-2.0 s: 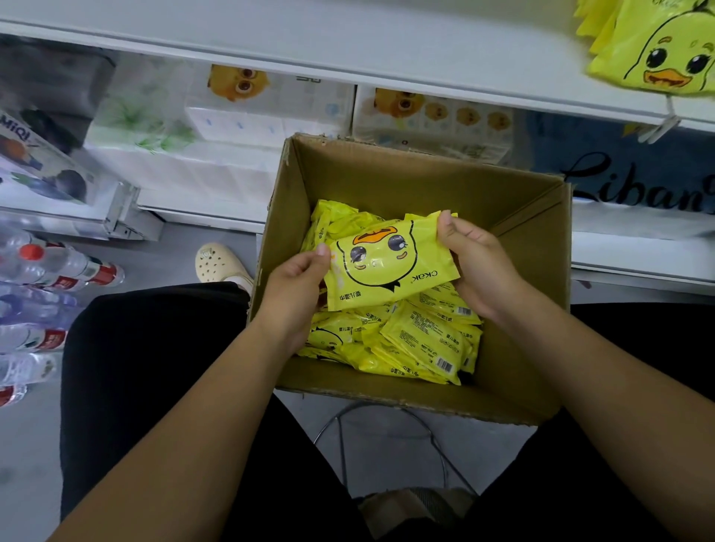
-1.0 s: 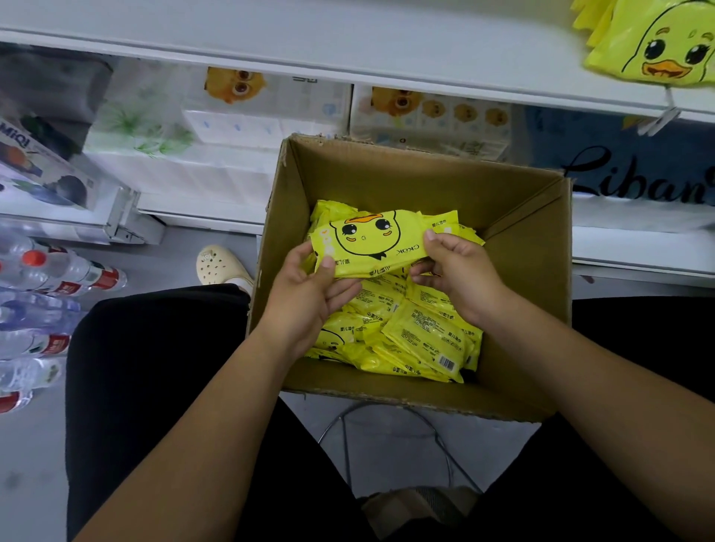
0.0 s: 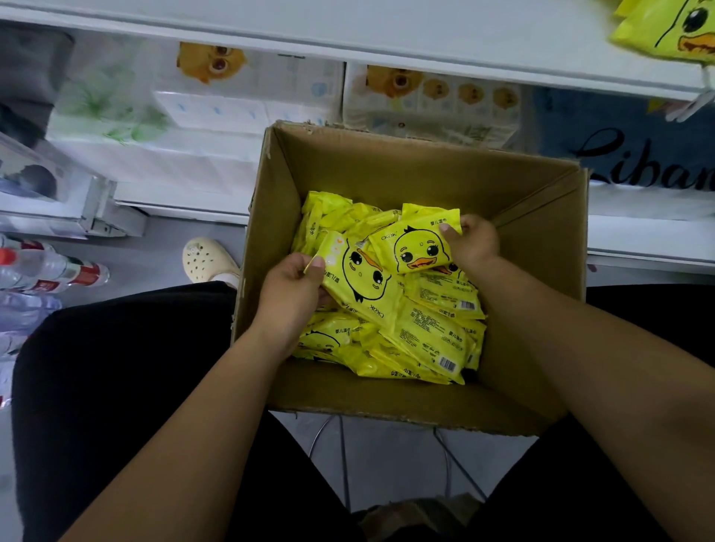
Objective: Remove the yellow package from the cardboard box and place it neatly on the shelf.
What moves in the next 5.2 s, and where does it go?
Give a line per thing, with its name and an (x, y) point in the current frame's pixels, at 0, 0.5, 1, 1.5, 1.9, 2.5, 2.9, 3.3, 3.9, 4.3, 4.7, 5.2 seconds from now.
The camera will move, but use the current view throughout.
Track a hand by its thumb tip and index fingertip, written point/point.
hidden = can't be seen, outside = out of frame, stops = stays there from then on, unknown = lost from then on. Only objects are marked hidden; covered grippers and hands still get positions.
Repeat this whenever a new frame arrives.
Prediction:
yellow duck wipes pack: (357, 277) (328, 286) (380, 533) outside outside outside outside outside (462, 184) outside outside outside
yellow duck wipes pack: (416, 242) (437, 258) (543, 324) (599, 349) (635, 462) (568, 401) (546, 333) (550, 298) (567, 3) outside outside outside
left hand: (321, 258)/(328, 271) (313, 252)/(302, 281) (361, 293)/(354, 322) (541, 428)/(495, 431) (505, 431)/(462, 461) (488, 435)/(470, 459) (444, 374)/(440, 407) (421, 315)/(422, 347) (484, 47)/(481, 44) outside outside outside
right hand: (439, 224)/(450, 227) (472, 222)/(471, 227) (681, 246)/(657, 248) outside outside/(684, 320) (664, 286)/(603, 286) (618, 281)/(604, 258) (607, 250)/(587, 215) (614, 17)/outside outside outside outside

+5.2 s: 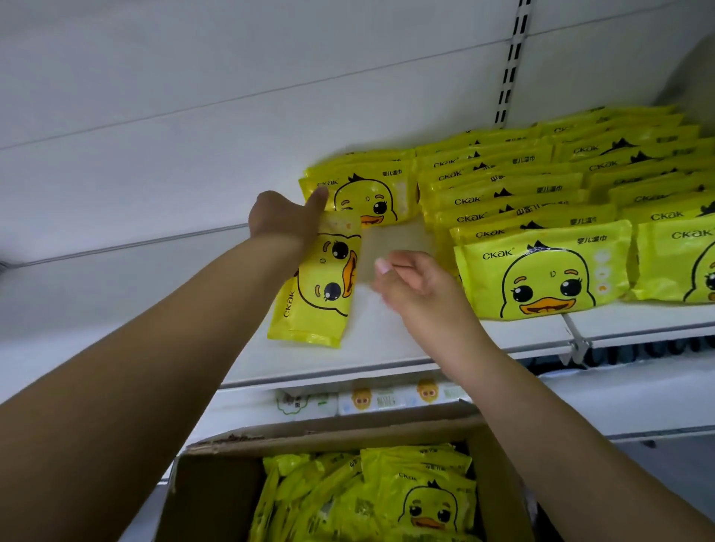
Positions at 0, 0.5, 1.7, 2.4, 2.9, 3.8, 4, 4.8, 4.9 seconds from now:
yellow duck wipes pack: (321, 282) (371, 293) (355, 316) (361, 209) stops
left hand: (323, 183)/(296, 221) (341, 314)/(349, 322) (302, 330)/(304, 319) (326, 212)/(326, 218) (293, 227)/(293, 248) outside outside outside outside
right hand: (375, 262)/(384, 255) (386, 304)/(387, 299) (419, 272)/(410, 272) (372, 315)/(383, 303) (371, 315)/(379, 295) outside outside outside/(339, 522) outside/(356, 515)

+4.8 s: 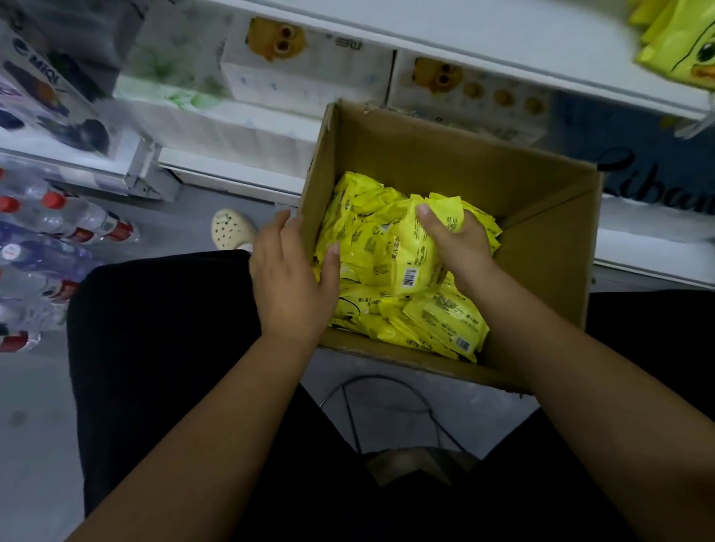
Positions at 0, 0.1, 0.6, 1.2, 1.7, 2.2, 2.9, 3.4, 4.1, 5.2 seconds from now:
yellow duck wipes pack: (411, 250) (412, 253) (366, 281) (367, 290) (375, 273) (436, 300) (487, 316) (478, 141) (593, 36) outside
yellow duck wipes pack: (446, 321) (446, 321) (444, 307) (442, 309) (458, 231) (451, 293) (494, 196) (501, 59) outside outside
left hand: (333, 241)/(300, 222) (381, 252)/(345, 225) (366, 279)/(356, 271) (368, 278)/(341, 239) (397, 254)/(387, 281) (414, 306)/(443, 330) (512, 230)/(477, 286) (480, 16)/(451, 129) outside outside
right hand: (413, 209)/(429, 213) (431, 197)/(441, 213) (438, 294)/(457, 282) (436, 319)/(457, 300) (490, 249)/(488, 234) (590, 259)/(538, 272) outside/(630, 162) (639, 47)/(647, 30) outside outside

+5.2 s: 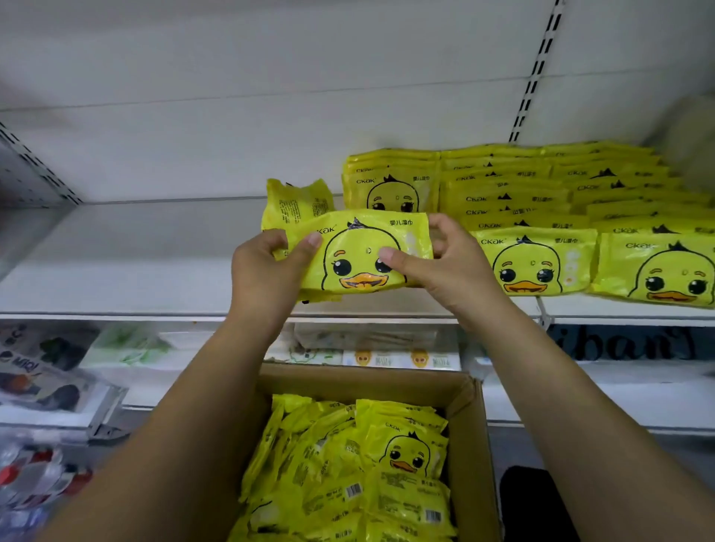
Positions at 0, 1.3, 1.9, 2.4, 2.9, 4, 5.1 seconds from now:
yellow duck wipes pack: (297, 212) (279, 236) (345, 374) (298, 395) (335, 409) (370, 328) (390, 247)
yellow duck wipes pack: (357, 253) (389, 209) (394, 194) stops
left hand: (316, 233)/(302, 265) (290, 237)/(270, 229) (311, 380)/(283, 361) (246, 383)/(300, 359) (260, 394)/(291, 401) (304, 355)/(332, 347) (386, 263)/(371, 251)
right hand: (381, 252)/(407, 225) (383, 203)/(398, 166) (349, 365)/(353, 362) (365, 359)/(363, 353) (381, 344)/(374, 353) (444, 305)/(428, 305) (469, 253)/(474, 245)

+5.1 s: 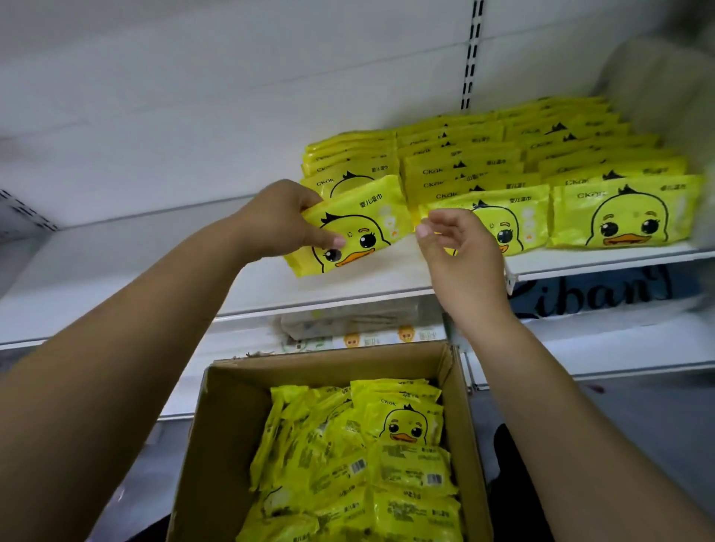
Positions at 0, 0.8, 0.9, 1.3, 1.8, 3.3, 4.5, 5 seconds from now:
yellow duck wipes pack: (350, 229) (364, 203) (362, 202) (355, 207) stops
yellow duck wipes pack: hidden hidden hidden hidden hidden (293, 420) (246, 535) (250, 539)
left hand: (346, 245)/(331, 236) (360, 208)/(341, 177) (358, 208)/(339, 172) (329, 233)/(308, 214) (224, 453)/(186, 432) (190, 466)/(193, 483) outside/(219, 528) outside/(202, 538)
right hand: (421, 225)/(425, 216) (386, 289)/(396, 260) (386, 288)/(396, 261) (369, 280)/(382, 263) (300, 432)/(310, 412) (307, 412)/(316, 428) (328, 538)/(326, 540) (340, 468)/(331, 451)

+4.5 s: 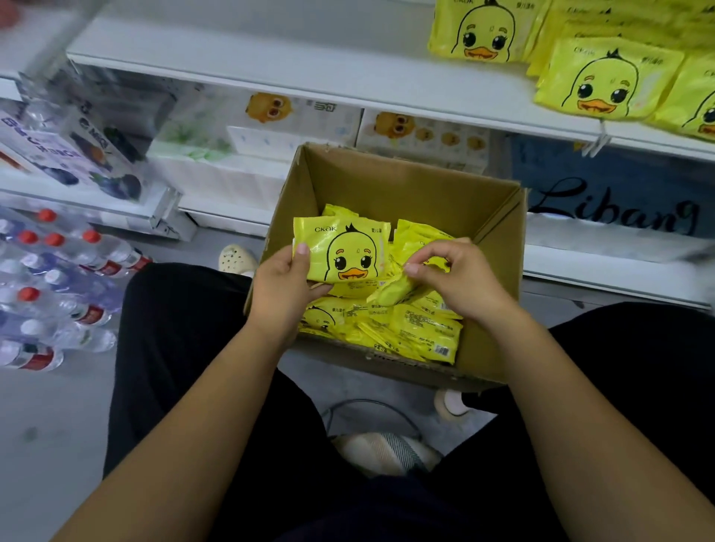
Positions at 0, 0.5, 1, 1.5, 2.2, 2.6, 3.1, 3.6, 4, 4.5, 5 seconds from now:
yellow duck wipes pack: (342, 251) (360, 240) (381, 243) (387, 243) (399, 215) (405, 198) (443, 160) (486, 130) (500, 92) (485, 40) (485, 43)
yellow duck wipes pack: (402, 284) (439, 284) (453, 287) (459, 300) (465, 300) (469, 274) (500, 199) (530, 174) (543, 164) (541, 163) (529, 157)
left hand: (304, 246)/(321, 242) (312, 244)/(323, 230) (331, 227)/(348, 221) (317, 197)/(342, 213) (351, 232)/(371, 227) (355, 207)/(372, 211) (377, 108)/(401, 126) (430, 116)/(438, 124) (445, 57)/(456, 61) (444, 8)/(458, 11) (445, 3)/(435, 12)
right hand: (406, 269)/(407, 266) (441, 212)/(431, 205) (446, 206)/(435, 216) (448, 206)/(434, 215) (467, 202)/(458, 231) (480, 189)/(467, 217) (500, 95)/(487, 114) (546, 82)/(544, 91) (574, 68)/(568, 73) (565, 64)/(552, 80) (539, 62)/(524, 84)

